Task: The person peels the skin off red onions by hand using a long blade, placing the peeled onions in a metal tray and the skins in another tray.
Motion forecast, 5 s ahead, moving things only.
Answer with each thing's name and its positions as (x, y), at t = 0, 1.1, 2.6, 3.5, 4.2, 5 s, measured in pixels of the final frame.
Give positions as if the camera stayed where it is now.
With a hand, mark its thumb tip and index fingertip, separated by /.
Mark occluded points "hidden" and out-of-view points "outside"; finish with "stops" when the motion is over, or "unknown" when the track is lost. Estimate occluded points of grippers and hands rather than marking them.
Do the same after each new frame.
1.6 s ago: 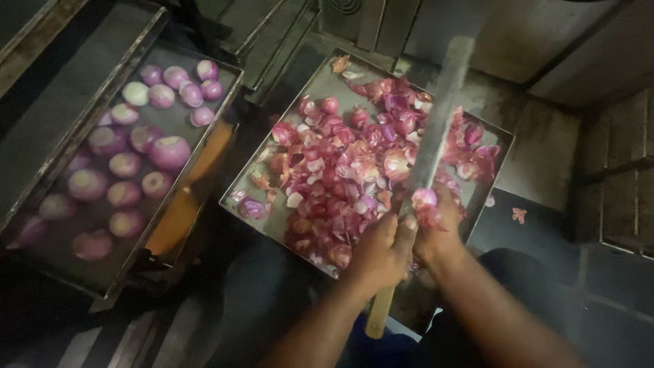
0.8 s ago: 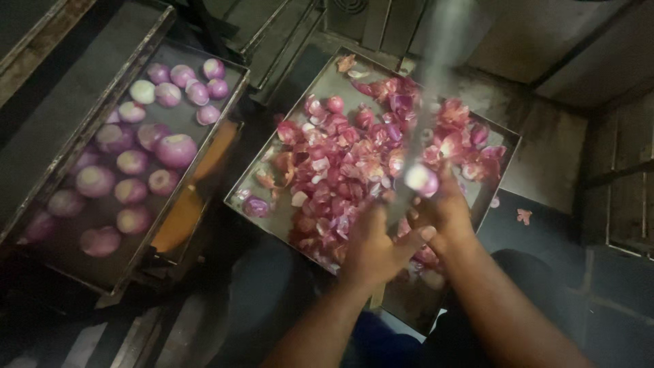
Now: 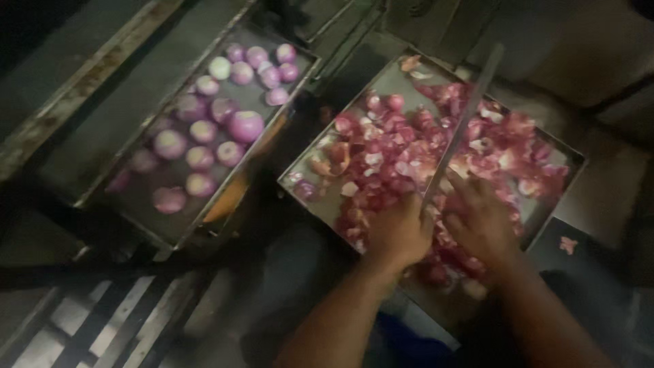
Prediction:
long knife with wooden handle: (450, 153) (400, 194) (470, 182) (486, 205) (451, 177) (450, 190)
dark red onion with skin: hidden hidden (499, 198) (494, 226) (479, 190) (478, 183)
left hand: (430, 211)/(417, 203) (416, 204)/(407, 198) (453, 216)/(452, 232) (480, 239)/(470, 253) (446, 210)/(442, 213) (449, 222)/(441, 214)
right hand: (452, 216)/(454, 174) (513, 188)/(529, 162) (526, 177)/(484, 191) (497, 189)/(467, 196) (497, 176)/(480, 180) (477, 186)/(481, 178)

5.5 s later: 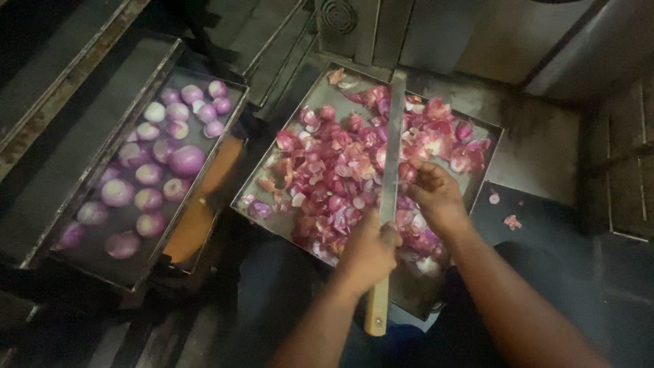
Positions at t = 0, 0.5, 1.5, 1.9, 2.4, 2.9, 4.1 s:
long knife with wooden handle: (388, 202) (393, 168) (398, 203) (391, 207) (404, 184) (385, 172) (389, 155)
dark red onion with skin: (410, 172) (407, 187) (414, 176) (412, 183) (425, 171) (411, 183) (401, 197)
left hand: (393, 225)/(389, 217) (390, 198)/(385, 193) (393, 214)/(388, 206) (392, 217)/(386, 219) (402, 228)/(393, 221) (387, 205)/(384, 190) (383, 204)/(374, 207)
right hand: (406, 187)/(410, 164) (404, 199)/(406, 173) (411, 191)/(420, 167) (407, 197)/(411, 171) (420, 182)/(429, 157) (414, 193)/(410, 173) (404, 201)/(396, 184)

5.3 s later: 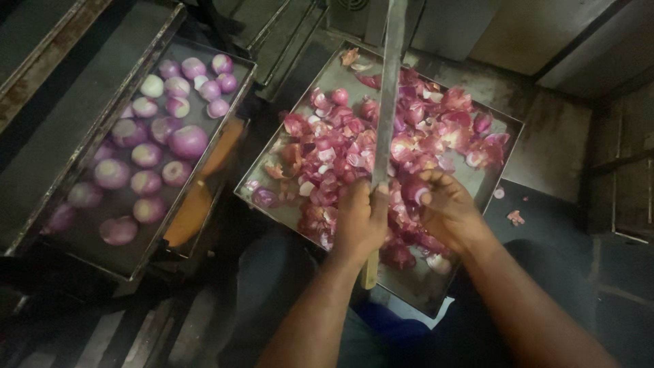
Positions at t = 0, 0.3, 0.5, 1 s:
long knife with wooden handle: (384, 143) (422, 160) (376, 143) (426, 155)
left hand: (387, 188)/(382, 190) (406, 202)/(397, 203) (378, 188)/(373, 191) (408, 201)/(397, 204)
right hand: (422, 196)/(421, 176) (415, 206)/(428, 167) (414, 210)/(423, 179) (416, 204)/(420, 181)

